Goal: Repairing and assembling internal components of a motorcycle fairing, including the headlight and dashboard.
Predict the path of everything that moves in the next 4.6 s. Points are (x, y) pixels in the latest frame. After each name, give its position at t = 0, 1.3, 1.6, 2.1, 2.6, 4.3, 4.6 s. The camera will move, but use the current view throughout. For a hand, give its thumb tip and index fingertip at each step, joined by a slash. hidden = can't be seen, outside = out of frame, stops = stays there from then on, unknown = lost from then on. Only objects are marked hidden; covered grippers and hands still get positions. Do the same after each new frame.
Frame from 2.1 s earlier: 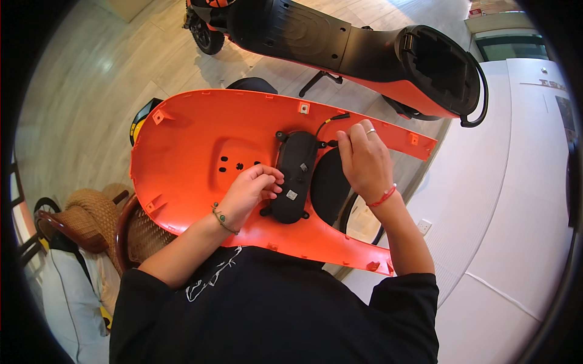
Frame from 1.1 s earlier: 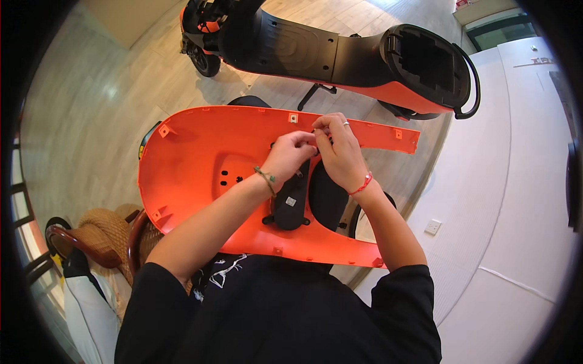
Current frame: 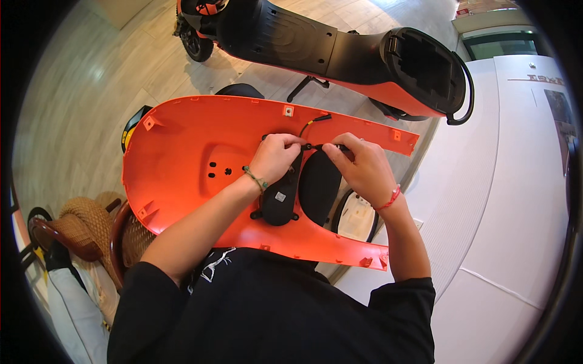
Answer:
small black ratchet screwdriver: (333, 147) (335, 144) (331, 144) (336, 148) (331, 146) (331, 133) (329, 144)
right hand: (334, 156)/(332, 145) (344, 149)/(349, 132) (338, 141)/(344, 139) (349, 149)/(347, 127) (345, 153)/(342, 143) (341, 138)/(336, 124) (350, 141)/(333, 132)

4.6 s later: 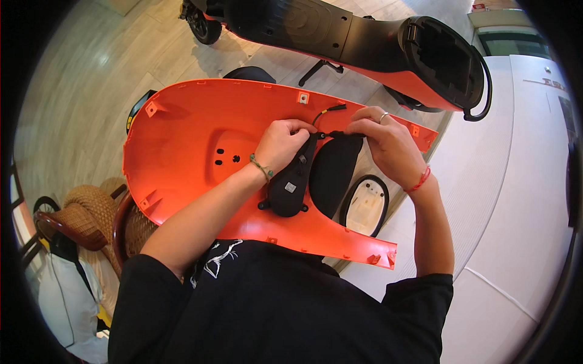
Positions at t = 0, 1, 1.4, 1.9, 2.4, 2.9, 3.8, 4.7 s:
small black ratchet screwdriver: (344, 135) (350, 135) (349, 140) (350, 133) (351, 132) (350, 140) (345, 133) (329, 160)
left hand: (302, 133)/(312, 132) (302, 132)/(312, 132) (301, 133)/(311, 132) (302, 133)/(311, 131) (303, 134)/(311, 132) (302, 133)/(311, 131) (303, 134)/(311, 132) (314, 137)/(320, 138)
right hand: (366, 132)/(349, 122) (363, 131)/(363, 126) (369, 150)/(357, 137) (362, 147)/(355, 143) (384, 150)/(377, 132) (361, 147)/(366, 132) (366, 142)/(358, 133) (340, 149)/(342, 141)

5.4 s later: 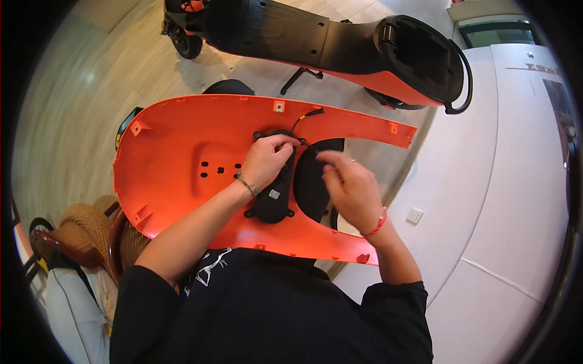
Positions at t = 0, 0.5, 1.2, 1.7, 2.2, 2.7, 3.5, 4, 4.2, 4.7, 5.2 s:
black oval headlight unit: (278, 182) (278, 182) (278, 182) (278, 182) (278, 182) (278, 182) (278, 182) (278, 182) (274, 170) (273, 176) (284, 179)
small black ratchet screwdriver: (316, 152) (329, 149) (323, 143) (365, 198) (348, 215) (337, 218) (344, 224) (313, 235) hidden hidden hidden
small metal screws: hidden hidden hidden hidden hidden hidden (226, 164) (220, 181) (225, 203) hidden hidden
left hand: (289, 144)/(296, 143) (292, 144)/(300, 143) (290, 144)/(297, 144) (298, 153)/(299, 148) (296, 144)/(297, 142) (317, 138)/(314, 138) (224, 148)/(237, 146) (219, 163)/(229, 167) (222, 187)/(230, 192) (230, 284)/(223, 297) (204, 252)/(207, 255)
right hand: (327, 168)/(324, 157) (349, 156)/(340, 145) (346, 155)/(332, 146) (395, 202)/(386, 193) (372, 220)/(372, 214) (360, 220)/(358, 214) (369, 208)/(365, 203) (288, 188)/(304, 169) (262, 181)/(300, 152) (266, 174)/(303, 149) (295, 173)/(313, 150)

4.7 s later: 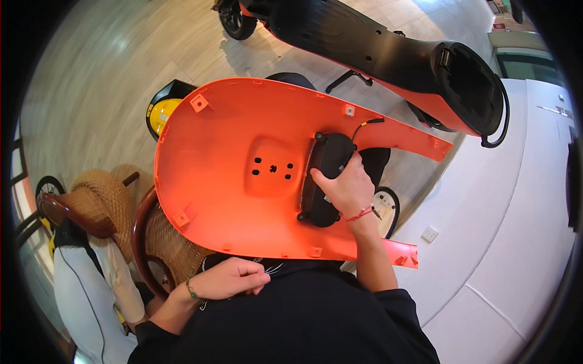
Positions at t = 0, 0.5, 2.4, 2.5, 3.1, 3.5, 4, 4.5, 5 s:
orange plastic fairing panel: (284, 172) (282, 167) (275, 163) (287, 160) stops
black oval headlight unit: (326, 177) (345, 185) (422, 221) (418, 218) (395, 192) (322, 165) (246, 159) (264, 168) (251, 171)
small black ratchet screwdriver: hidden hidden (415, 222) (413, 217) hidden hidden hidden (360, 218) hidden
left hand: (267, 280)/(256, 291) (240, 243)/(242, 245) (208, 222)/(215, 230) (235, 211)/(240, 215) (368, 223)/(358, 191) (320, 170)/(314, 160) (247, 176)/(248, 168) (362, 135)/(347, 133) (238, 183)/(244, 172)
right hand: (316, 173)/(354, 155) (352, 179)/(368, 158) (426, 223)/(419, 196) (421, 222)/(414, 194) (391, 202)/(409, 186) (372, 205)/(376, 200) (345, 219)/(343, 219) (346, 205)/(348, 201) (389, 144)/(389, 139)

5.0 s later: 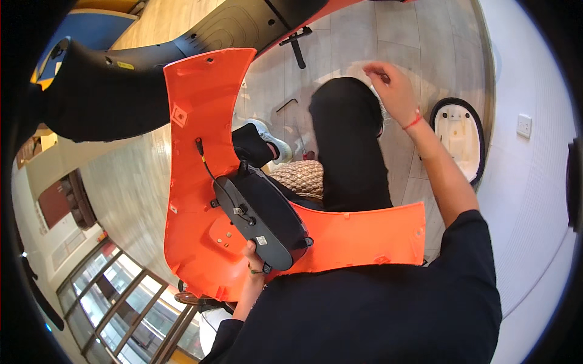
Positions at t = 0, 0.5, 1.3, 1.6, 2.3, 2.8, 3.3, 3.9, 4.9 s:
black oval headlight unit: (261, 218) (256, 222) (260, 201) (250, 191) (247, 203) (288, 194) (328, 181) (280, 204) (276, 211)
red-handled screwdriver: (305, 153) (305, 153) hidden hidden (312, 115) (373, 12) outside (196, 363) (164, 326)
left hand: (244, 244)/(259, 221) (246, 246)/(260, 220) (231, 123)/(250, 118) (219, 106)/(237, 105) (220, 143)/(234, 142) (271, 188)/(283, 168) (317, 205)/(326, 174) (282, 234)/(284, 205) (278, 245)/(273, 218)
right hand: (371, 76)/(367, 70) (336, 134)/(337, 136) (297, 164)/(295, 164) (289, 159)/(292, 162) (318, 105)/(319, 104) outside (541, 210)/(543, 94) (305, 288)/(284, 273) (301, 221)/(295, 221)

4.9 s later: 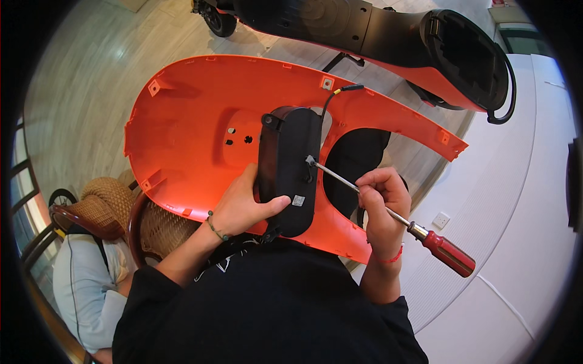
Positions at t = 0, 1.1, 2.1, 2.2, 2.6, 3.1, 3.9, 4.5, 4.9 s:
black oval headlight unit: (291, 170) (280, 161) (281, 160) (279, 160) (279, 159) (277, 160) (283, 165) (313, 184) (307, 177)
red-handled screwdriver: (405, 223) (397, 180) (399, 181) (395, 181) (392, 179) (390, 184) (397, 189) (417, 226) (401, 215)
left hand: (287, 201)/(268, 175) (284, 189)/(264, 168) (284, 189)/(258, 168) (283, 188)/(257, 168) (282, 186)/(258, 166) (279, 186)/(261, 163) (284, 190)/(269, 171) (308, 206)/(283, 180) (307, 196)/(286, 176)
right hand: (364, 186)/(362, 183) (341, 156)/(344, 149) (457, 205)/(464, 192) (454, 208)/(459, 192) (448, 206)/(453, 195) (441, 211)/(452, 200) (440, 203)/(455, 194) (456, 239)/(467, 241) (435, 219)/(443, 223)

